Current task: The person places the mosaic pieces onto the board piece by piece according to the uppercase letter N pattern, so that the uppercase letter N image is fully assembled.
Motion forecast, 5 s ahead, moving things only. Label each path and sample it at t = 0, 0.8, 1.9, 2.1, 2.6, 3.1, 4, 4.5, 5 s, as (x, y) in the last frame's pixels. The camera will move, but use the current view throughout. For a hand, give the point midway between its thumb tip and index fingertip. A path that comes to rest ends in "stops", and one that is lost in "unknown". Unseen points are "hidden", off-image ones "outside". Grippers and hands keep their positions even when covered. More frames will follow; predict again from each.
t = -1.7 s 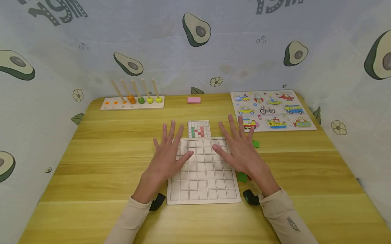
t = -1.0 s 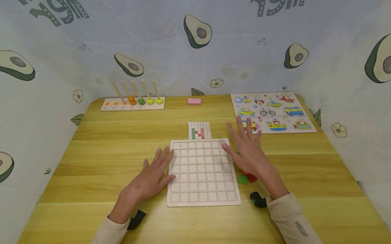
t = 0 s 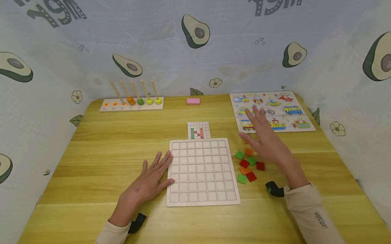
orange square tile: (246, 141) (247, 140) (247, 139) (247, 139) (242, 141) (224, 151) (208, 159) stops
right hand: (250, 123) (254, 139) (255, 141) (256, 141) (250, 140) (232, 150) (215, 158) stops

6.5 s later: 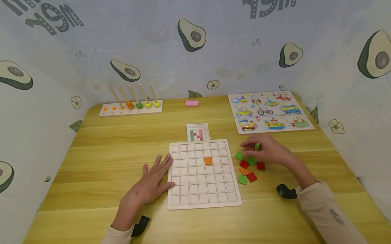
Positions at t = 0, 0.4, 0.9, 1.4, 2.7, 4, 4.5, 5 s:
orange square tile: hidden (248, 152) (248, 152) (248, 152) (247, 151) (214, 169) (210, 170) (209, 169)
right hand: (249, 153) (256, 154) (257, 155) (257, 155) (256, 150) (223, 168) (218, 169) (217, 171)

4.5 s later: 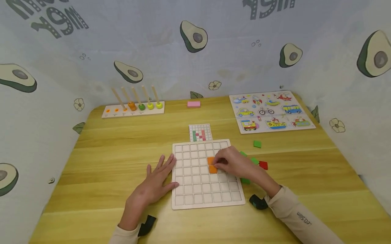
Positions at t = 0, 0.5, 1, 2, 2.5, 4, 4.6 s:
orange square tile: hidden hidden hidden (247, 170) (247, 170) (245, 165) (237, 168)
right hand: (221, 169) (220, 170) (231, 166) (255, 173) (253, 173) (252, 170) (245, 168)

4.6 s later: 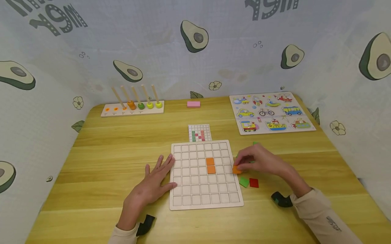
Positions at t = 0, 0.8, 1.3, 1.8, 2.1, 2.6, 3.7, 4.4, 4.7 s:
orange square tile: (236, 169) (217, 176) (217, 175) (214, 178) stops
right hand: (244, 170) (226, 174) (225, 178) (221, 180) (220, 181) (220, 181) (265, 165) (271, 168) (271, 169)

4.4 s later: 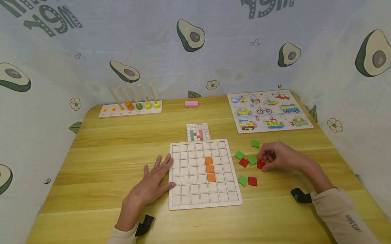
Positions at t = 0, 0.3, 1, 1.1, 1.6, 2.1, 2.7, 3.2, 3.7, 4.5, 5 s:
red square tile: (261, 165) (260, 164) (261, 165) (261, 165) (259, 164) (245, 164) (223, 174) (214, 184) (213, 188) stops
right hand: (269, 167) (269, 167) (270, 167) (270, 166) (267, 164) (253, 163) (231, 173) (221, 184) (219, 188) (230, 176) (246, 166)

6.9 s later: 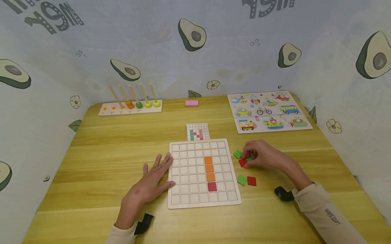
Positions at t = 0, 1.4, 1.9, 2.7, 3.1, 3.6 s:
red square tile: (243, 163) (242, 163) (230, 164) (204, 172) (202, 177) (202, 178)
right hand: (251, 165) (250, 163) (238, 164) (212, 171) (208, 176) (208, 180)

